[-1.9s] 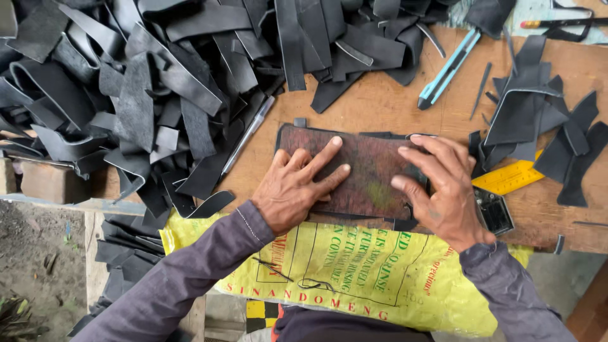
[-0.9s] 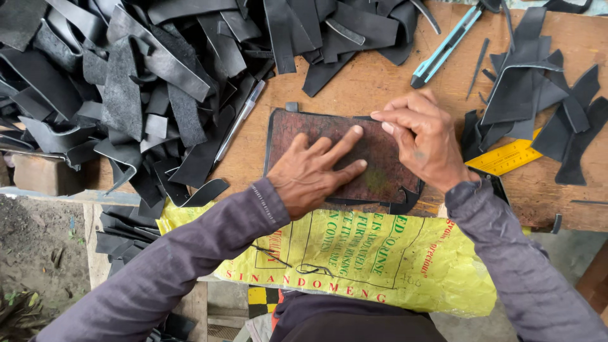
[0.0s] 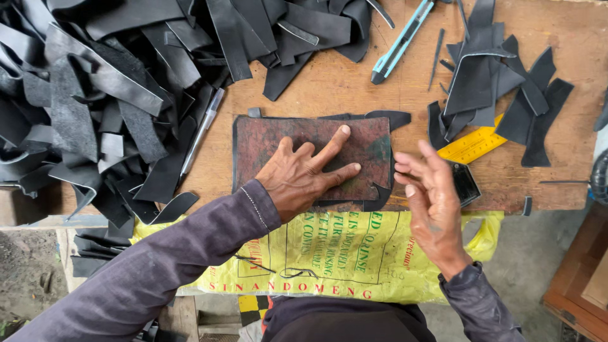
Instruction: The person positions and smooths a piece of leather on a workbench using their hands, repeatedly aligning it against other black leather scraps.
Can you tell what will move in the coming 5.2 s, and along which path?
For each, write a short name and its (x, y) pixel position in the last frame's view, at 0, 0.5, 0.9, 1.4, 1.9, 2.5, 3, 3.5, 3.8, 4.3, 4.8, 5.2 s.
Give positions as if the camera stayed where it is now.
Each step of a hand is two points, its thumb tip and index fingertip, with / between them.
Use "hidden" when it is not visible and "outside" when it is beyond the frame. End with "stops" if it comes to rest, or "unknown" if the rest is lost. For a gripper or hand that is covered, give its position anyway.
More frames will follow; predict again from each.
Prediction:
left hand: (315, 185)/(356, 165) (318, 184)/(349, 162) (286, 167)/(298, 128) (245, 173)/(221, 128) (232, 186)/(225, 170) (234, 187)/(236, 179) (232, 187)/(235, 178) (236, 185)/(238, 176) (233, 187)/(237, 177) (233, 176)/(220, 136) (235, 180)/(231, 141) (253, 193)/(241, 147)
right hand: (410, 182)/(421, 142) (370, 176)/(367, 148) (303, 163)/(285, 131) (282, 158)/(258, 128) (270, 170)/(252, 133) (266, 171)/(252, 131) (265, 172)/(251, 133) (265, 171)/(250, 131) (265, 170)/(251, 130) (266, 165)/(248, 130) (269, 167)/(248, 130) (265, 173)/(250, 130)

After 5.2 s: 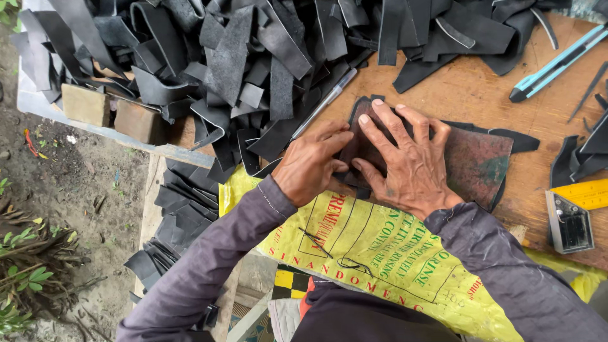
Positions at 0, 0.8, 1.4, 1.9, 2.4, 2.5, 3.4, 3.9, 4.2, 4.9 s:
reddish-brown rectangular leather piece: (427, 159) (416, 165) (418, 166) (418, 167) (419, 166) (419, 168) (419, 169) (420, 167) (420, 167) (409, 164)
left hand: (342, 180)/(350, 135) (348, 175)/(366, 132) (344, 179)/(371, 136) (344, 189)/(367, 134) (341, 187)/(369, 135) (340, 185)/(370, 135) (394, 200)/(423, 156) (397, 196)/(427, 159) (396, 196)/(427, 160) (386, 194)/(425, 158)
right hand: (359, 166)/(364, 121) (432, 184)/(433, 157) (467, 201)/(470, 172) (468, 200)/(472, 170) (467, 202)/(473, 172) (466, 203)/(472, 172) (475, 143)/(476, 135) (474, 133)/(474, 128) (474, 133)/(472, 130) (497, 125)/(484, 115)

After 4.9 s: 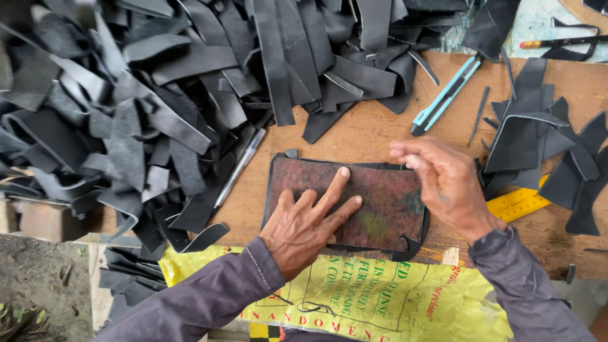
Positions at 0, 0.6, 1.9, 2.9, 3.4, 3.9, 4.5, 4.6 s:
left hand: (330, 238)/(357, 197) (319, 232)/(367, 211) (324, 225)/(375, 216) (322, 234)/(372, 218) (322, 231)/(373, 217) (326, 241)/(340, 196) (282, 222)/(267, 183) (269, 216)/(248, 174)
right hand: (415, 157)/(400, 149) (403, 178)/(400, 170) (429, 218)/(425, 198) (412, 211)/(406, 191) (399, 219)/(399, 195) (341, 227)/(347, 184) (319, 210)/(297, 175) (319, 212)/(291, 176)

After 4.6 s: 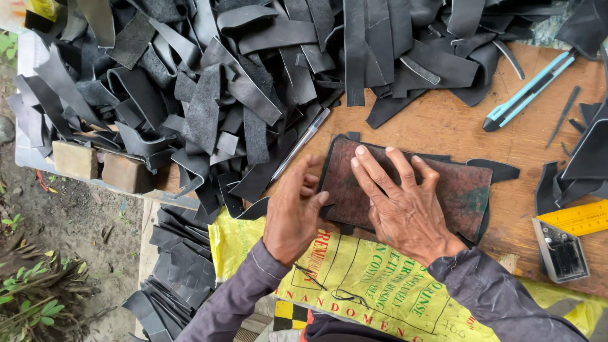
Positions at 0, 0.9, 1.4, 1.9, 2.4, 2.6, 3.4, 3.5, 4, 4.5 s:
reddish-brown rectangular leather piece: (407, 192) (404, 187) (406, 187) (409, 187) (407, 194) (405, 194) (406, 200) (402, 199) (394, 194) (394, 199)
left hand: (329, 198)/(318, 154) (309, 200)/(308, 180) (314, 210)/(314, 204) (324, 205)/(331, 155) (338, 196)/(341, 165) (339, 201)/(345, 160) (385, 222)/(410, 179) (384, 225)/(422, 193) (375, 224)/(431, 214) (374, 225)/(429, 214)
right hand: (376, 203)/(358, 162) (352, 207)/(343, 165) (346, 208)/(341, 162) (348, 211)/(342, 163) (349, 212)/(346, 164) (358, 202)/(355, 167) (402, 211)/(420, 186) (418, 216)/(432, 195) (490, 247)/(502, 197) (440, 229)/(453, 199)

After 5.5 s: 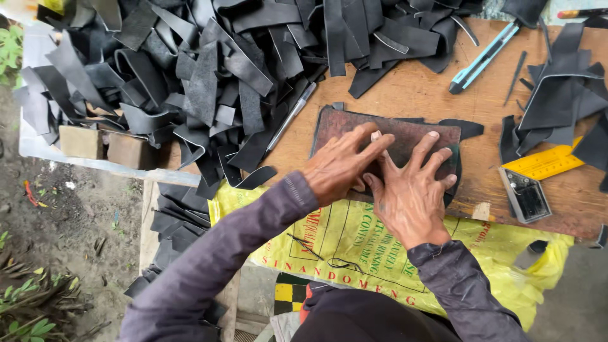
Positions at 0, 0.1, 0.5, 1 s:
clear ballpoint pen: (292, 117) (292, 117) (291, 117) (319, 106)
left hand: (362, 182)/(382, 131) (340, 183)/(339, 131) (284, 137)/(274, 138) (311, 131)/(307, 138)

